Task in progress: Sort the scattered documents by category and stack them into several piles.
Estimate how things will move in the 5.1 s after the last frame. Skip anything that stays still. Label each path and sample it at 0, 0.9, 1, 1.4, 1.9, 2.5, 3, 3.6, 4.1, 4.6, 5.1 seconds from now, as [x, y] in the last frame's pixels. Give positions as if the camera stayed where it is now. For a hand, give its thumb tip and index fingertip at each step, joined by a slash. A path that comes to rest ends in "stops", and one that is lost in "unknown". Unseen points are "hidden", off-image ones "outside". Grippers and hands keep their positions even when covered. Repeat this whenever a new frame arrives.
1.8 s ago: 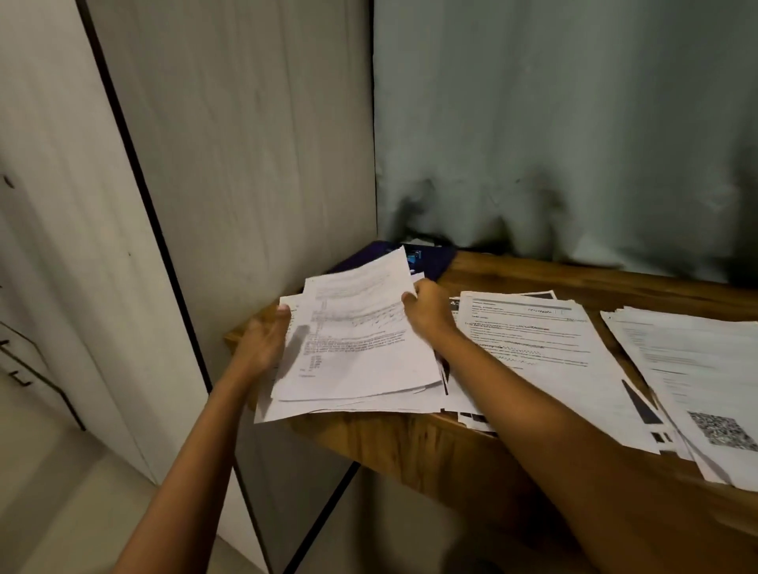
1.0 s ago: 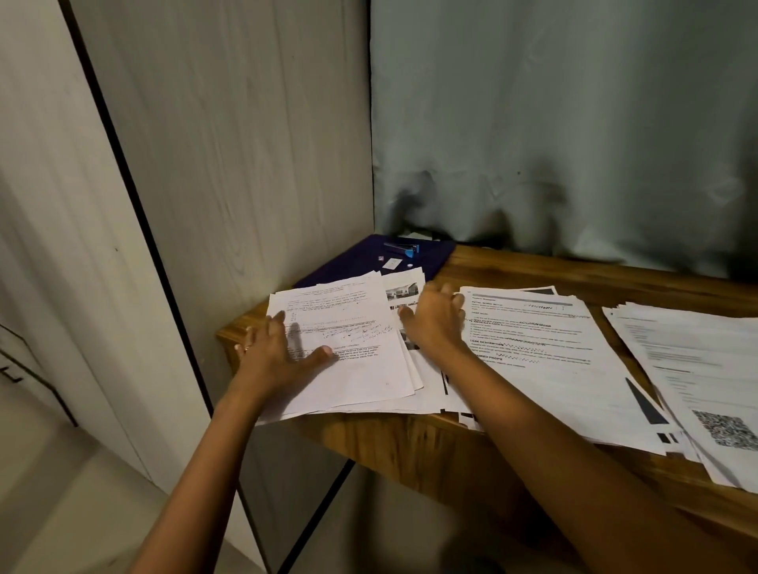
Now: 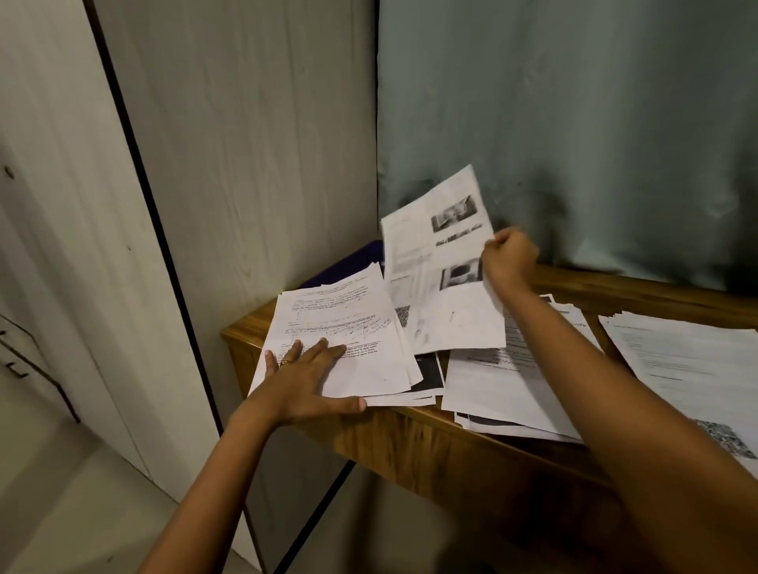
sheet with photos and QR code: [442, 266] [343, 338] [337, 343] [338, 343] [347, 337] [350, 333] [351, 337] [349, 335] [352, 325] [355, 325] [354, 332]
printed sheet with dark bands: [426, 372] [426, 372] [426, 372] [416, 337] [421, 325] [425, 305] [422, 315] [413, 317] [419, 288] [425, 290] [425, 290]
sheet headed 3638: hidden hidden hidden hidden hidden hidden hidden [421, 290] [431, 251] [440, 220] [511, 170]
left hand: [361, 398]/[344, 338] [326, 356]/[288, 333] [334, 375]/[291, 334] [331, 409]/[292, 338] [335, 405]/[296, 339] [341, 403]/[301, 339] [330, 371]/[296, 332] [339, 388]/[299, 334] [345, 390]/[305, 331] [344, 384]/[306, 327] [335, 365]/[301, 325]
right hand: [497, 242]/[495, 240] [397, 296]/[402, 292] [387, 307]/[391, 301] [411, 314]/[422, 316] [421, 308]/[430, 311] [435, 298]/[442, 298] [435, 300]/[434, 292] [419, 315]/[432, 297] [437, 270]/[441, 264] [486, 233]/[490, 227] [574, 186]/[576, 190]

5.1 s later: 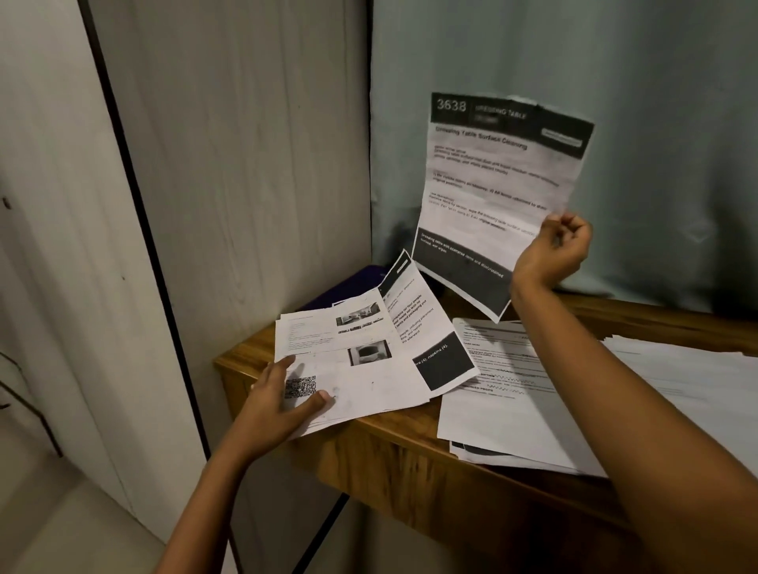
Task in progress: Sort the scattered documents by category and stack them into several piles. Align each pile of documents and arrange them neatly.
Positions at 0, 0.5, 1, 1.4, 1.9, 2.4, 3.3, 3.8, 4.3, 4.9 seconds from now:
stack of printed documents: hidden hidden [341, 354] [344, 359] [363, 360] [367, 227] [356, 327] [361, 366] [361, 367] [362, 372]
printed sheet with dark bands: [418, 325] [418, 325] [416, 312] [412, 308] hidden hidden hidden hidden hidden hidden
sheet headed 3638: [497, 201] [453, 248] [366, 369] [367, 378] hidden hidden hidden hidden hidden hidden
left hand: [328, 395]/[294, 353] [327, 374]/[300, 350] [310, 335]/[298, 336] [326, 335]/[287, 348] [318, 332]/[316, 337] [316, 223]/[309, 223] [296, 297]/[286, 301] [303, 337]/[289, 329] [360, 305]/[354, 295] [364, 301]/[357, 298]
right hand: [557, 216]/[560, 220] [509, 257]/[511, 253] [428, 313]/[429, 311] [423, 321]/[425, 324] [398, 335]/[400, 324] [415, 235]/[414, 230] [404, 302]/[403, 302] [400, 342]/[406, 339] [400, 342]/[405, 331] [400, 343]/[398, 315]

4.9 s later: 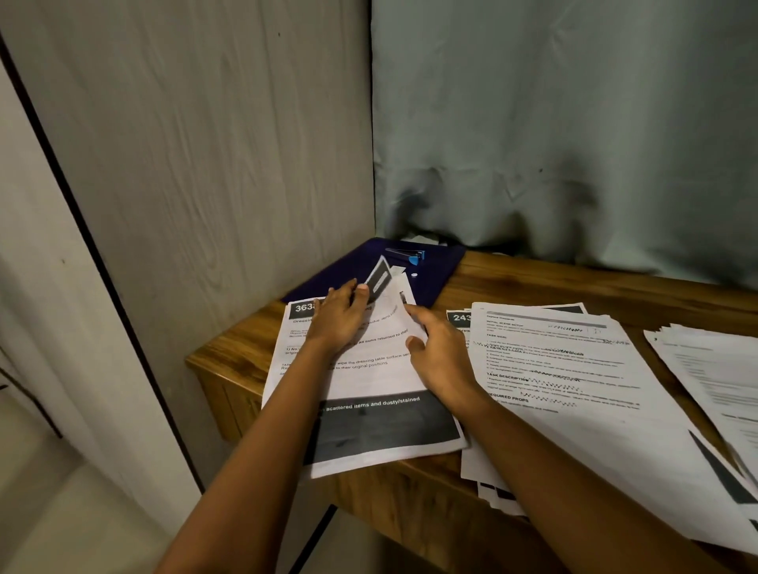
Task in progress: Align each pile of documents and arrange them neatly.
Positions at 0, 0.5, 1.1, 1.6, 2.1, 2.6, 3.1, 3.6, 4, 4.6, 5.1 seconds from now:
right hand: [410, 335]/[407, 301] [410, 334]/[400, 303] [410, 335]/[416, 297] [411, 335]/[396, 313] [407, 337]/[401, 304] [401, 336]/[413, 295] [384, 339]/[400, 313] [388, 339]/[401, 314] [385, 339]/[415, 297] [386, 332]/[394, 306] [389, 325]/[401, 307]

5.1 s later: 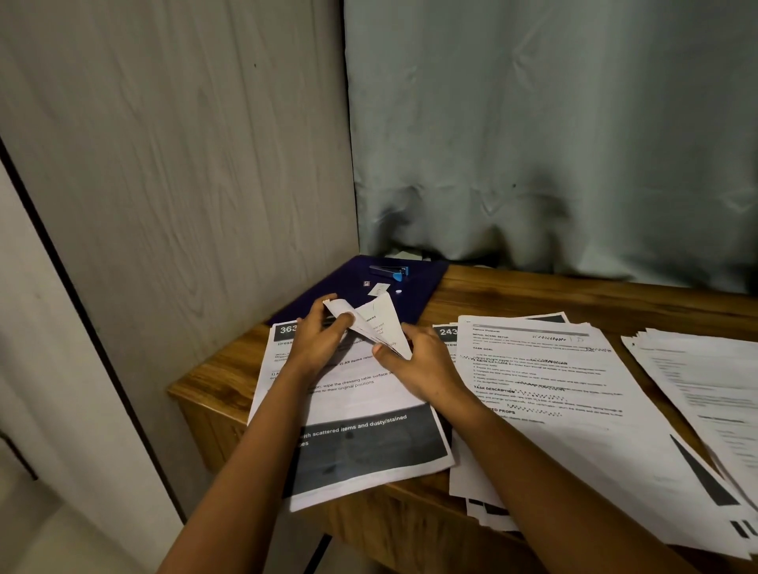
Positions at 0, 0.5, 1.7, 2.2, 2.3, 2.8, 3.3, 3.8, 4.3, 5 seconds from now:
stack of printed documents: [349, 393] [350, 393] [346, 363] [323, 265] [326, 267] [340, 288] [382, 375] [378, 399] [375, 404] [373, 409]
left hand: [349, 314]/[339, 294] [352, 307]/[347, 301] [286, 316]/[284, 321] [237, 198]/[235, 199] [243, 216]/[242, 219] [246, 234]/[255, 231] [294, 307]/[296, 287] [297, 311]/[301, 291] [290, 307]/[299, 296] [274, 305]/[286, 303]
right hand: [374, 344]/[386, 325] [379, 342]/[380, 329] [403, 338]/[399, 318] [404, 239]/[395, 227] [402, 243]/[393, 240] [409, 241]/[391, 239] [430, 323]/[423, 323] [365, 298]/[361, 268] [327, 317]/[333, 291] [343, 308]/[335, 294]

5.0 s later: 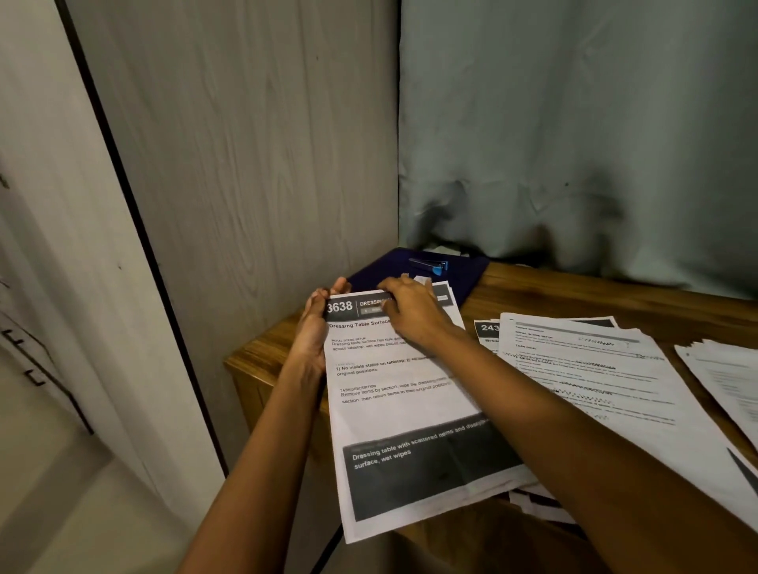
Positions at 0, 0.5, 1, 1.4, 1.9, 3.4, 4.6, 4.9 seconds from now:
stack of printed documents: [412, 396] [380, 389] [371, 345] [367, 242] [375, 256] [363, 291] [372, 329] [368, 332]
left hand: [323, 290]/[334, 289] [308, 276]/[313, 277] [296, 220]/[303, 223] [278, 95]/[299, 102] [318, 124]/[328, 131] [292, 146]/[295, 146] [310, 325]/[307, 326] [305, 328]/[309, 316]
right hand: [388, 297]/[380, 283] [422, 284]/[417, 283] [428, 245]/[416, 240] [448, 147]/[438, 142] [456, 143]/[442, 147] [440, 158]/[436, 159] [430, 317]/[426, 311] [416, 327]/[435, 315]

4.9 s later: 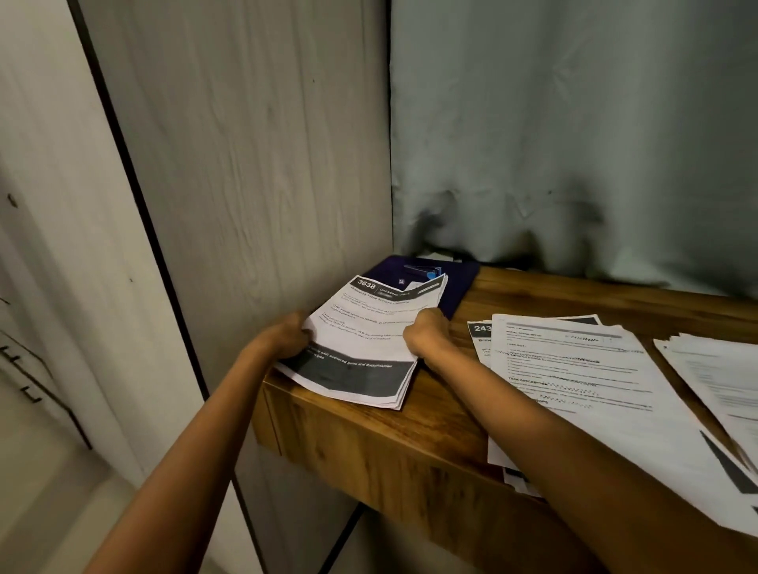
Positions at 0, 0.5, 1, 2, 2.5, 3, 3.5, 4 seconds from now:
stack of printed documents: [367, 335] [370, 342] [364, 344] [379, 347] stops
white text sheet with handwritten notes: [589, 393] [589, 393] [700, 467] outside outside outside outside outside
document stack headed 2437: [481, 335] [481, 335] [481, 335] [481, 335] [503, 461] [514, 395] [551, 403] [544, 402]
left hand: [307, 333]/[310, 322] [311, 332]/[306, 315] [445, 330]/[428, 309] [543, 385]/[506, 359] [529, 390]/[495, 349] [535, 408]/[525, 376] [520, 395]/[500, 355] [512, 401]/[483, 345]
right hand: [412, 329]/[430, 318] [423, 329]/[439, 319] [502, 341]/[521, 324] [640, 403]/[651, 383] [678, 402]/[700, 414] [735, 384]/[737, 388] outside outside

